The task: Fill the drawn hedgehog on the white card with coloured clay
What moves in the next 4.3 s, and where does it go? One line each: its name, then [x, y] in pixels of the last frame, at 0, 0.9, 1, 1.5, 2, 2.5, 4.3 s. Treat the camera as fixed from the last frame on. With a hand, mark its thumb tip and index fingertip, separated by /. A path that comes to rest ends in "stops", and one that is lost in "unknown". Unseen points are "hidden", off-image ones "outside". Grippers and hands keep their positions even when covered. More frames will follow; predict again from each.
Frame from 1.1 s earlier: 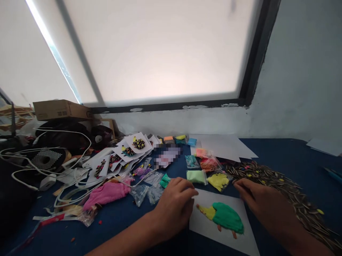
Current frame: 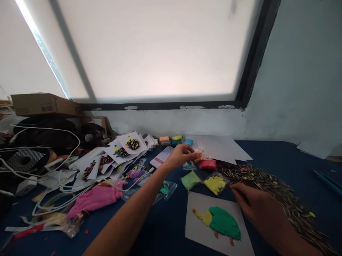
white card with clay hedgehog: [218, 223] [218, 223] [218, 223] [218, 223] [220, 221] [226, 239] [225, 242]
red clay packet: [208, 164] [208, 164] [208, 164] [212, 164] [212, 167] [215, 168] [217, 172]
teal clay packet: [189, 166] [189, 166] [189, 166] [189, 166] [180, 163] stops
left hand: [198, 155]/[195, 156] [202, 179]/[205, 177] [202, 180]/[204, 178] [203, 170]/[212, 165] [202, 167]/[207, 165] [205, 174]/[212, 169] [195, 164]/[197, 160]
right hand: [234, 191]/[229, 191] [236, 188]/[236, 195] [235, 191]/[231, 193] [231, 199]/[232, 206] [233, 199]/[228, 205] [229, 205]/[229, 215] [225, 201]/[225, 208]

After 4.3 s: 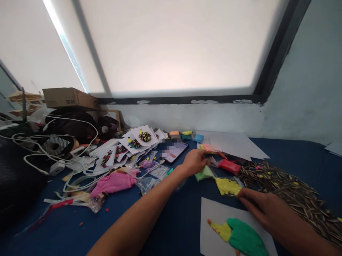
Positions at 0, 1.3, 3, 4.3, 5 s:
light green clay packet: [204, 174] [204, 174] [212, 183] [192, 172] [191, 170]
left hand: [206, 159]/[208, 155] [207, 160]/[211, 152] [207, 182]/[206, 177] [209, 191]/[220, 188] [210, 192]/[218, 190]
right hand: [238, 197]/[237, 204] [240, 201]/[236, 205] [245, 192]/[235, 187] [272, 190]/[251, 179] [244, 184]/[228, 180]

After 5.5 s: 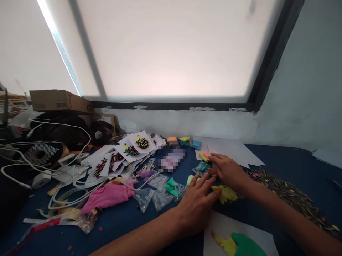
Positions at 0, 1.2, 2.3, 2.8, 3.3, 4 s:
dark grey clay packet: hidden hidden [213, 152] [232, 186] [224, 190] [223, 196]
left hand: [211, 203]/[222, 191] [216, 197]/[219, 187] [213, 199]/[214, 184] [244, 204]/[238, 186] [235, 192]/[227, 187] [235, 199]/[224, 190]

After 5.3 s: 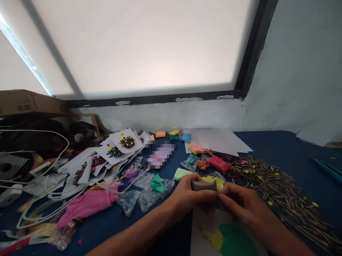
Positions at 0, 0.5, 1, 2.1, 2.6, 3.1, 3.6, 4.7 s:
dark grey clay packet: [206, 191] [226, 178] [214, 190] [213, 189] [215, 189] [210, 189] [210, 189] [214, 190]
left hand: [220, 195]/[204, 185] [215, 182]/[211, 179] [227, 198]/[222, 176] [222, 192]/[220, 180] [229, 204]/[224, 178] [223, 197]/[218, 179] [221, 197]/[219, 186] [214, 198]/[225, 181]
right hand: [215, 195]/[223, 208] [229, 179]/[236, 196] [222, 188]/[228, 212] [217, 193]/[225, 207] [221, 189]/[227, 208] [221, 189]/[224, 206] [218, 193]/[218, 200] [218, 194]/[222, 211]

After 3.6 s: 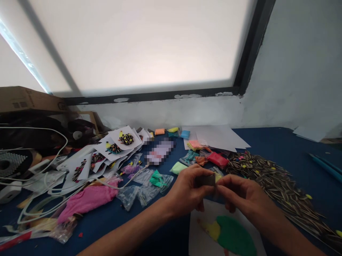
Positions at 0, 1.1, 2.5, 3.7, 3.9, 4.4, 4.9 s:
dark grey clay packet: [208, 183] [212, 184] stops
left hand: [218, 190]/[216, 180] [212, 191]/[222, 175] [217, 184]/[210, 195] [219, 194]/[214, 190] [215, 188]/[214, 191] [207, 185]/[203, 173] [207, 182]/[206, 188]
right hand: [216, 186]/[215, 193] [216, 188]/[219, 203] [212, 194]/[217, 207] [216, 187]/[221, 203] [217, 186]/[222, 203] [216, 190]/[209, 170] [223, 188]/[211, 174]

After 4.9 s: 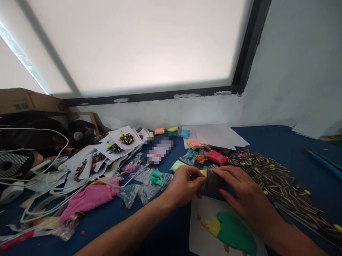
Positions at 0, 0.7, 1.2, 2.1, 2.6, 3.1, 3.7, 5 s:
dark grey clay packet: [213, 180] [212, 179] [212, 181] [219, 179] [218, 178] [221, 176] [219, 178] [216, 183]
left hand: [207, 179]/[206, 185] [215, 187]/[214, 190] [214, 186]/[218, 192] [217, 184]/[218, 194] [215, 181]/[215, 191] [217, 186]/[222, 189] [215, 183]/[215, 185] [214, 190]/[220, 180]
right hand: [223, 185]/[211, 172] [214, 181]/[218, 188] [215, 182]/[215, 184] [220, 183]/[225, 198] [218, 181]/[226, 198] [216, 180]/[214, 193] [223, 176]/[223, 189] [219, 182]/[221, 192]

